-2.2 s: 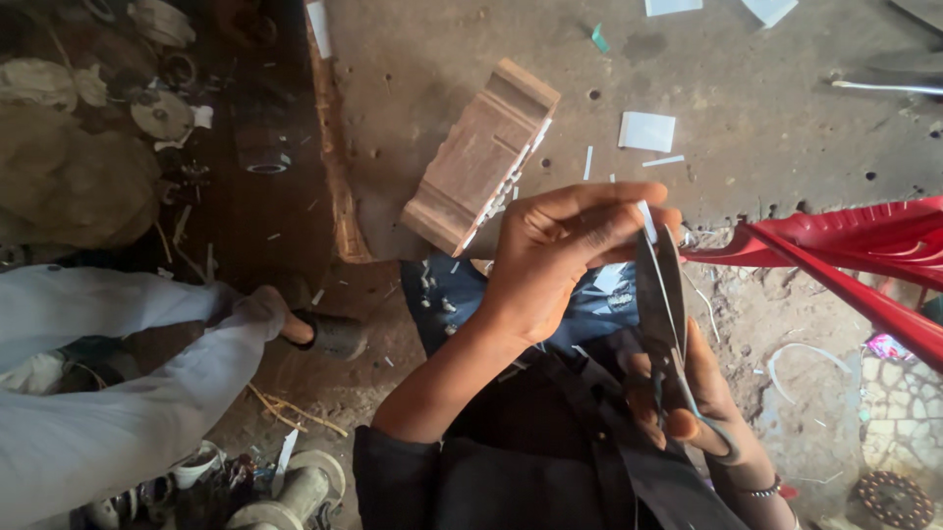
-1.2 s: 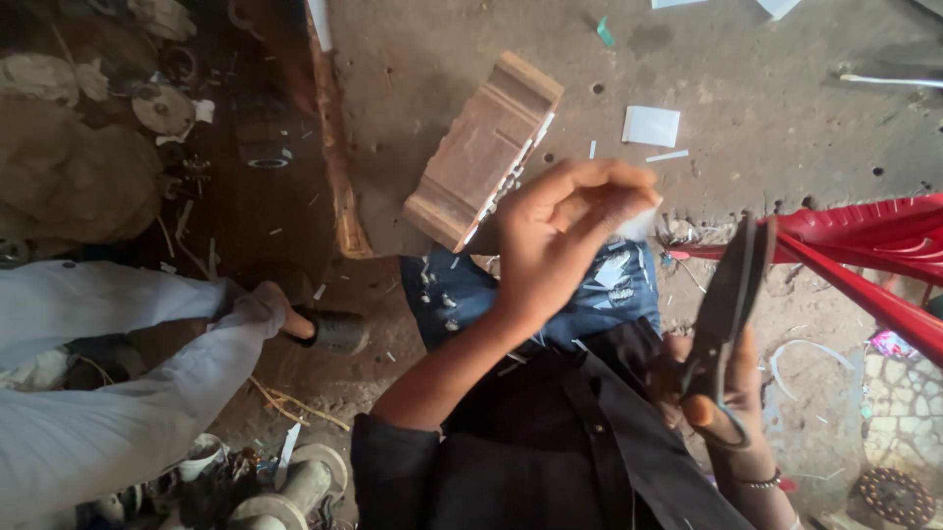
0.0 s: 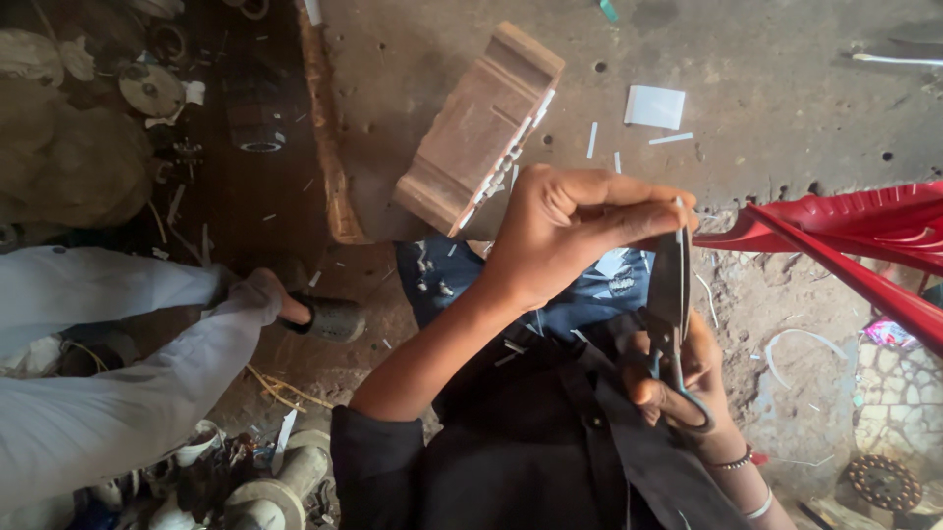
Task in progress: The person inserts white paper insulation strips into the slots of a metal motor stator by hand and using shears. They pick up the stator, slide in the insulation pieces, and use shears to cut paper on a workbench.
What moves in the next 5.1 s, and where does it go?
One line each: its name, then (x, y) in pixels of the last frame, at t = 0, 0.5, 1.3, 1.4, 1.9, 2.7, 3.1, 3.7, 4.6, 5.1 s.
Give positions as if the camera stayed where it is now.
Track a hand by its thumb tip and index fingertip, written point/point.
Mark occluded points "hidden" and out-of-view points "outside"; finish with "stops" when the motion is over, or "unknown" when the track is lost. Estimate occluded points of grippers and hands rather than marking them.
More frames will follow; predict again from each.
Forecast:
large metal shears: (672, 327) outside outside stops
metal motor stator: (479, 128) (479, 128) (479, 128) (479, 128) (479, 128) (528, 83) (444, 149) (447, 174) (457, 176) (468, 142)
white insulation paper piece: (679, 218) (634, 208) (634, 262) (626, 264) (615, 294) (562, 203) (499, 210) (495, 228) hidden hidden
left hand: (660, 220)/(669, 209) (617, 208)/(623, 198) (604, 264)/(611, 251) (601, 269)/(606, 263) (611, 325)/(596, 294) (572, 93)/(547, 49) (452, 208)/(414, 93) (441, 212)/(409, 106) (452, 228)/(416, 117) (470, 115)/(471, 121)
right hand: (630, 388)/(646, 320) (918, 159)/(930, 118) (658, 261)/(663, 246) (652, 273)/(653, 256) (645, 282)/(645, 278) (568, 216)/(582, 185) (524, 211)/(517, 205) (507, 226)/(528, 200) (511, 214)/(526, 217) (557, 210)/(575, 213)

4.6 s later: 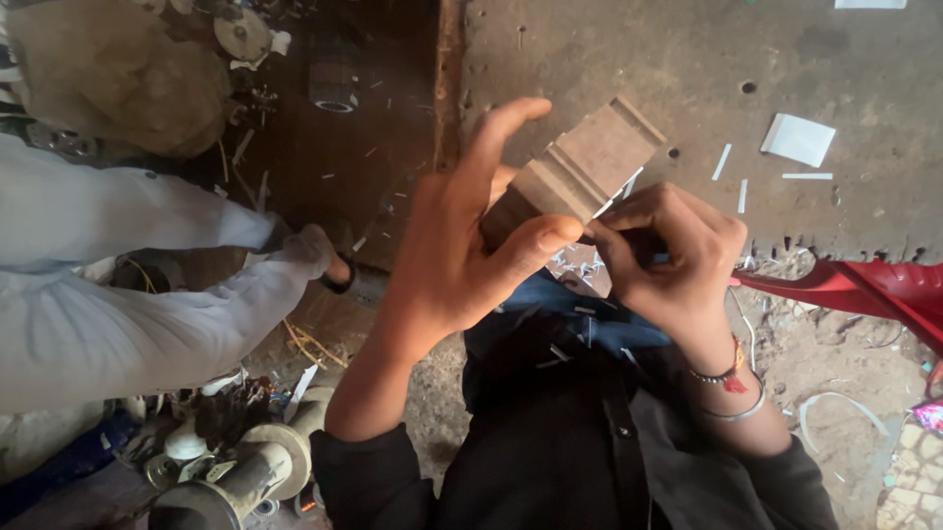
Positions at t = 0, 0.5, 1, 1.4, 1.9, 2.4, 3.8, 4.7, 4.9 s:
large metal shears: outside outside outside outside outside outside (928, 342) (740, 358) (777, 362)
metal motor stator: (578, 174) (606, 141) (634, 132) stops
white insulation paper piece: hidden hidden hidden hidden outside outside (776, 250) (774, 248) (772, 216)
left hand: (579, 230)/(540, 102) (648, 116)/(608, 119) (884, 218)/outside outside (885, 7)/outside (887, 25)/outside (758, 249)/(763, 238) (755, 248)/(774, 237) (767, 227)/(786, 186)
right hand: (599, 220)/(617, 227) (648, 225)/(669, 232) outside outside outside (913, 312)/(885, 289) (765, 387)/(771, 331) (669, 407)/(681, 400) (701, 411)/(701, 390)

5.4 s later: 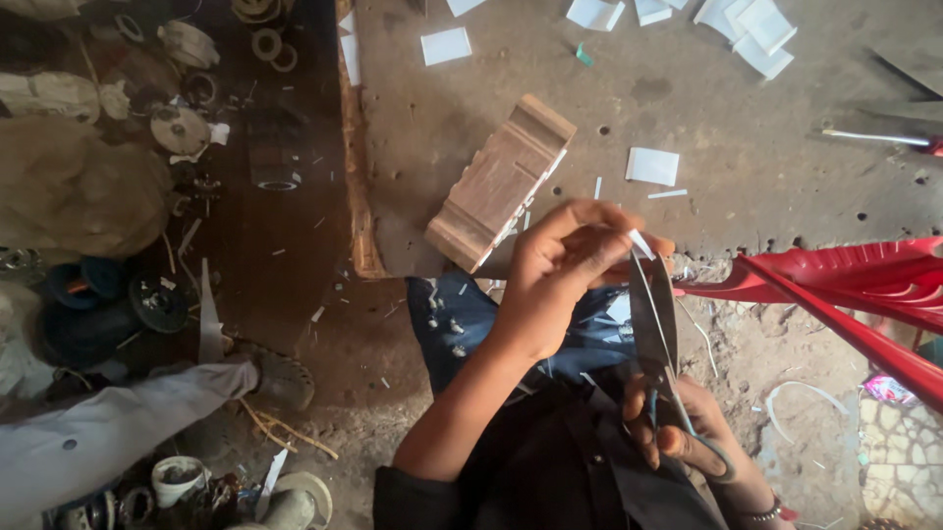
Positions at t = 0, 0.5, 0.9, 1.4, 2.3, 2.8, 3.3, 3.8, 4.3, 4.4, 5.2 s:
large metal shears: (659, 358) (661, 364) (663, 371) (662, 365) (849, 177) stops
white insulation paper piece: (641, 244) (651, 263) (652, 270) (654, 266) (635, 288) (608, 314) (592, 337) (545, 201) hidden hidden hidden
left hand: (623, 244)/(627, 235) (638, 265)/(647, 246) (639, 272)/(651, 255) (643, 271)/(656, 253) (635, 305)/(625, 306) (583, 322)/(596, 307) (598, 350)/(587, 329) (439, 132)/(456, 120) (497, 168)/(503, 143) (500, 174)/(504, 145) (484, 151)/(502, 137)
right hand: (670, 442)/(633, 414) (654, 440)/(630, 413) (661, 447)/(626, 414) (638, 437)/(623, 409) (778, 235)/(786, 218) (630, 332)/(635, 310) (613, 366)/(607, 336) (574, 204)/(565, 202) (576, 207)/(564, 199) (565, 204)/(555, 201) (578, 186)/(584, 189)

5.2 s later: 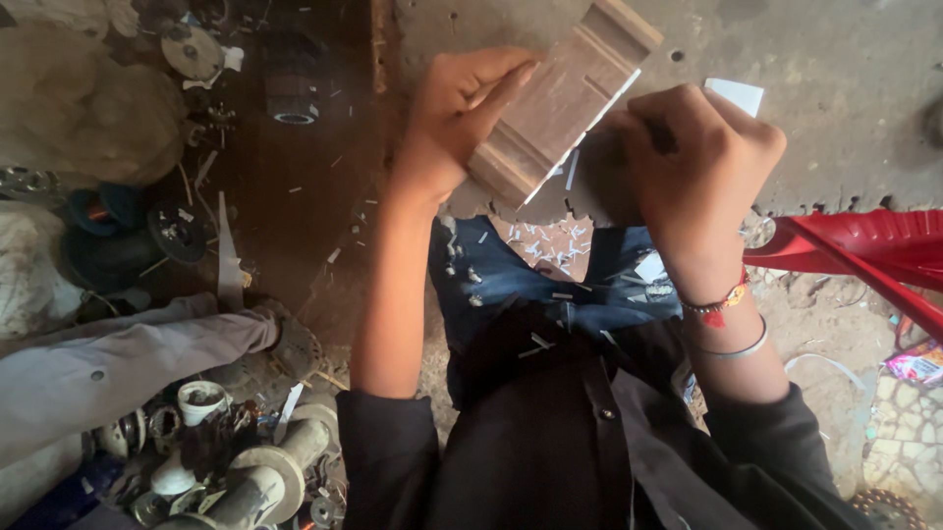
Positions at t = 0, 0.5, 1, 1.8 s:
left hand: (528, 73)/(549, 59) (531, 89)/(538, 75) (549, 87)/(553, 55) (702, 229)/(736, 171)
right hand: (636, 121)/(644, 125) (622, 128)/(627, 146) (670, 119)/(663, 97) outside

